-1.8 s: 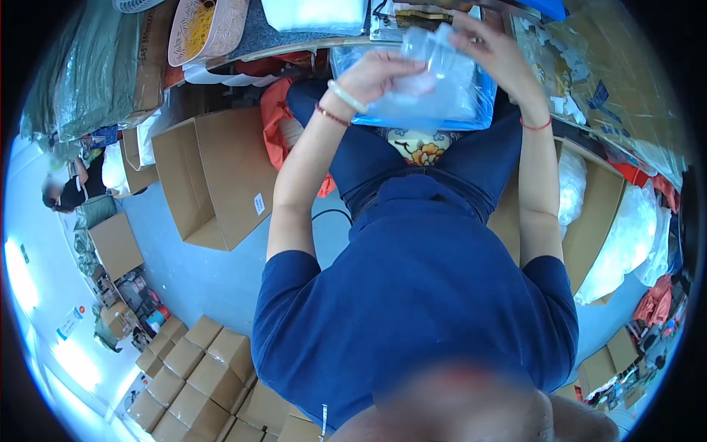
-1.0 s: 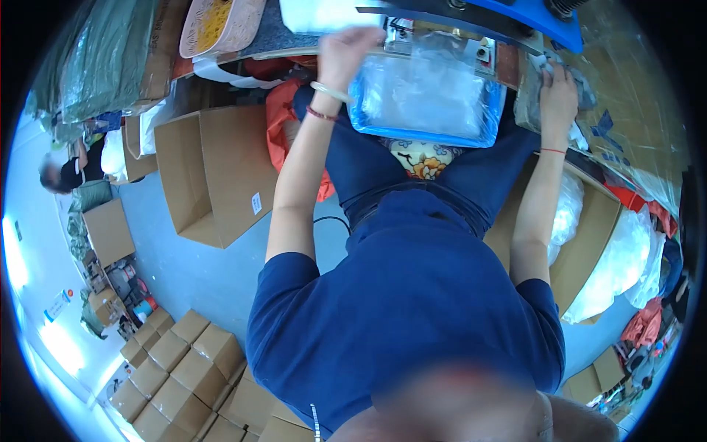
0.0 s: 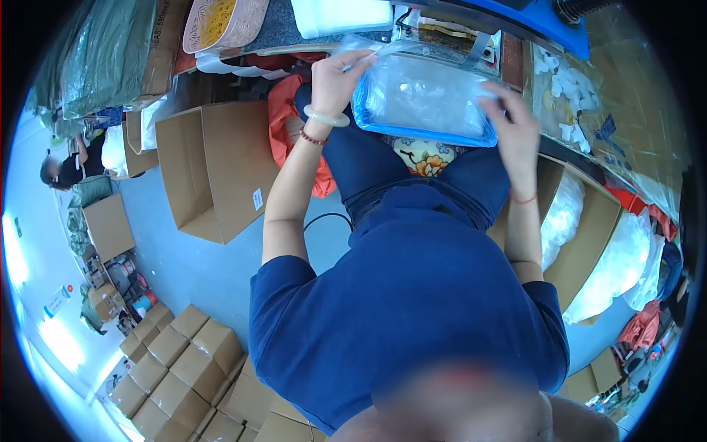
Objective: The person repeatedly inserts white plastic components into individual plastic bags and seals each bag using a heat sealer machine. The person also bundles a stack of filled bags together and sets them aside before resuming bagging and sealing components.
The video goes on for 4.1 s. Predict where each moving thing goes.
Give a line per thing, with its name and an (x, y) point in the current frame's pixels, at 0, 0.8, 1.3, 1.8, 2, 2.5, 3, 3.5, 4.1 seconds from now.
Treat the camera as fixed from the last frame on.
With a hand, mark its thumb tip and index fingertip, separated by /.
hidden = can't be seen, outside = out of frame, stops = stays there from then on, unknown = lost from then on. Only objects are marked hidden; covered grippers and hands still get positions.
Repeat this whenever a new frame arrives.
clear plastic pouch: (370, 51) (395, 60) (439, 104) (447, 61) (442, 61) hidden hidden hidden hidden
clear plastic pouch: hidden hidden hidden hidden hidden (417, 60) (442, 80) (441, 65) hidden
white plastic spout: (486, 93) (452, 97) (457, 85) (463, 38) hidden hidden hidden hidden hidden
white plastic spout: hidden hidden hidden hidden hidden (467, 75) (463, 47) hidden hidden
left hand: (372, 60)/(371, 52) (393, 68)/(388, 58) (437, 100)/(440, 102) (438, 54)/(442, 58) (379, 37)/(371, 19) (386, 63)/(383, 54) (432, 75)/(441, 80) (378, 26)/(366, 10) (404, 77)/(402, 67)
right hand: (483, 101)/(486, 87) (451, 106)/(454, 91) (461, 84)/(460, 70) (540, 67)/(541, 58) (544, 64)/(553, 59) (461, 85)/(463, 67) (491, 61)/(491, 45) (542, 71)/(546, 61) (465, 77)/(469, 55)

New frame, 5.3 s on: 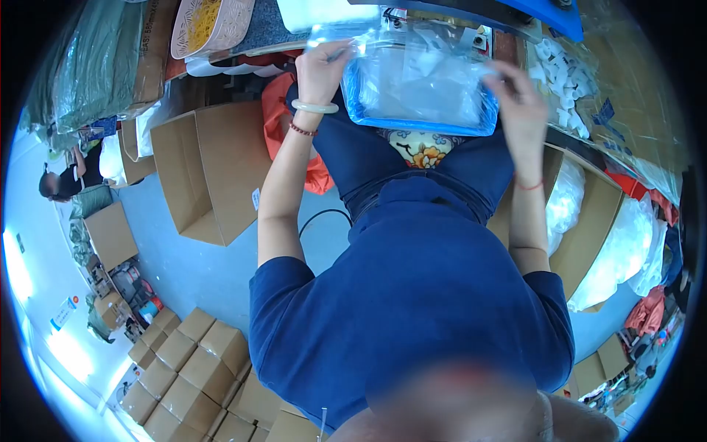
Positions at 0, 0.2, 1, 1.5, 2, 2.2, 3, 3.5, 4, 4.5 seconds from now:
clear plastic pouch: (348, 40) (407, 58) (441, 82) (439, 75) (437, 54) (437, 54) hidden hidden hidden hidden
clear plastic pouch: hidden hidden hidden hidden hidden (330, 31) (435, 72) (434, 53) (434, 53) hidden
clear plastic pouch: hidden hidden hidden hidden hidden hidden hidden hidden (352, 43) (430, 91)
white plastic spout: (488, 72) (449, 52) (459, 49) (448, 39) hidden hidden hidden hidden hidden hidden
white plastic spout: hidden hidden hidden hidden hidden (549, 65) (446, 40) hidden hidden hidden
white plastic spout: hidden hidden hidden hidden hidden hidden hidden hidden (542, 69) (450, 66)
left hand: (352, 50)/(348, 43) (388, 71)/(383, 61) (427, 91)/(427, 89) (430, 73)/(437, 73) (362, 16)/(348, 2) (347, 40)/(347, 28) (420, 74)/(428, 76) (366, 19)/outside (353, 50)/(352, 41) (419, 88)/(418, 86)
right hand: (489, 79)/(490, 65) (455, 68)/(459, 52) (461, 56)/(463, 42) (488, 49)/(487, 35) (543, 60)/(544, 47) (541, 69)/(546, 58) (471, 60)/(468, 46) (544, 66)/(545, 52) (543, 77)/(546, 58) (455, 74)/(454, 57)

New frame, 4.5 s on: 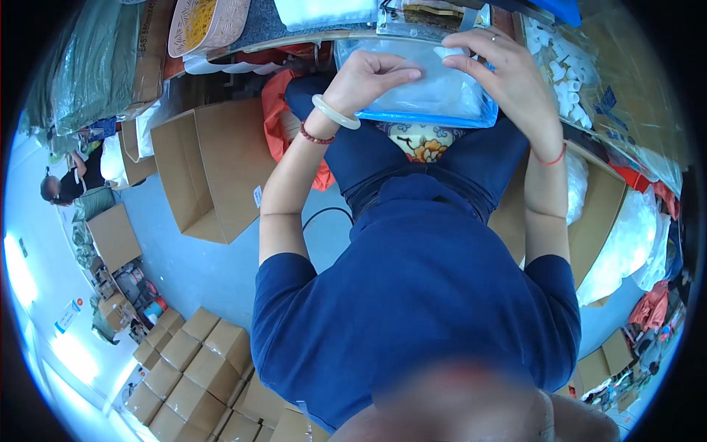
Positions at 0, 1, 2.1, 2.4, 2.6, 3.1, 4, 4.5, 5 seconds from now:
clear plastic pouch: (429, 80) (435, 43) hidden hidden hidden hidden hidden hidden hidden
clear plastic pouch: hidden (323, 25) (436, 47) (433, 44) (433, 44) hidden hidden hidden hidden
clear plastic pouch: hidden hidden hidden (323, 14) (320, 26) (324, 26) (416, 63) (439, 84) (432, 46)
white plastic spout: hidden (545, 52) (451, 20) hidden hidden hidden hidden hidden hidden
white plastic spout: hidden hidden hidden hidden hidden (540, 87) (470, 50) (458, 53) hidden
left hand: (418, 77)/(416, 75) (337, 37)/(335, 32) (427, 34)/(434, 35) (362, 31)/(360, 7) (338, 34)/(337, 26) (338, 33)/(338, 25) (426, 71)/(418, 67) (431, 89)/(436, 89) (415, 39)/(417, 42)
right hand: (453, 61)/(451, 43) (542, 60)/(539, 40) (544, 67)/(543, 54) (550, 69)/(543, 46) (544, 82)/(536, 50) (540, 98)/(534, 86) (474, 65)/(474, 45) (458, 67)/(452, 49) (542, 58)/(545, 49)

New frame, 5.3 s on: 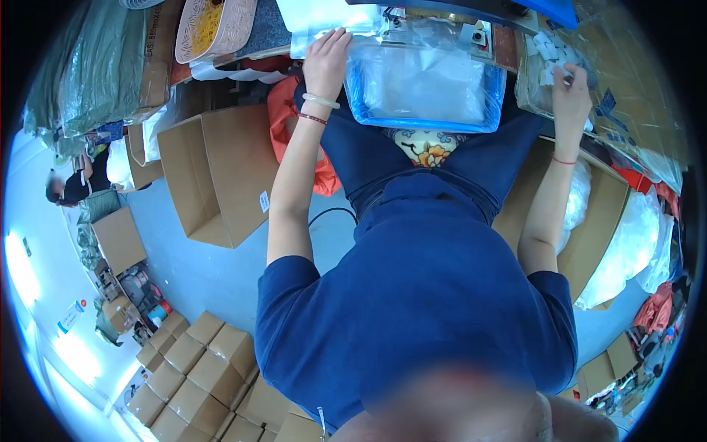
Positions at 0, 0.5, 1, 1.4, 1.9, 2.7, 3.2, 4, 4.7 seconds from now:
clear plastic pouch: (329, 35) (415, 55) (437, 61) (432, 49) hidden hidden hidden hidden hidden
clear plastic pouch: hidden hidden hidden hidden (380, 38) (436, 60) (438, 50) hidden hidden
clear plastic pouch: hidden hidden hidden hidden hidden hidden (334, 24) (426, 94) (436, 51)
white plastic spout: (561, 73) (462, 52) (443, 22) hidden hidden hidden hidden hidden hidden
white plastic spout: hidden hidden hidden hidden (494, 78) (442, 22) hidden hidden hidden
white plastic spout: hidden hidden hidden hidden hidden hidden (548, 69) (443, 66) hidden
left hand: (354, 46)/(348, 32) (393, 70)/(390, 61) (424, 56)/(435, 54) (363, 18)/(348, 3) (368, 50)/(363, 43) (424, 54)/(435, 52) (356, 41)/(353, 18) (414, 94)/(421, 95) (364, 32)/(361, 16)
right hand: (558, 70)/(564, 63) (466, 67)/(468, 45) (502, 48)/(501, 28) (534, 51)/(530, 31) (502, 80)/(491, 66) (514, 44)/(516, 35) (541, 64)/(544, 54) (446, 69)/(446, 54) (545, 59)/(545, 41)

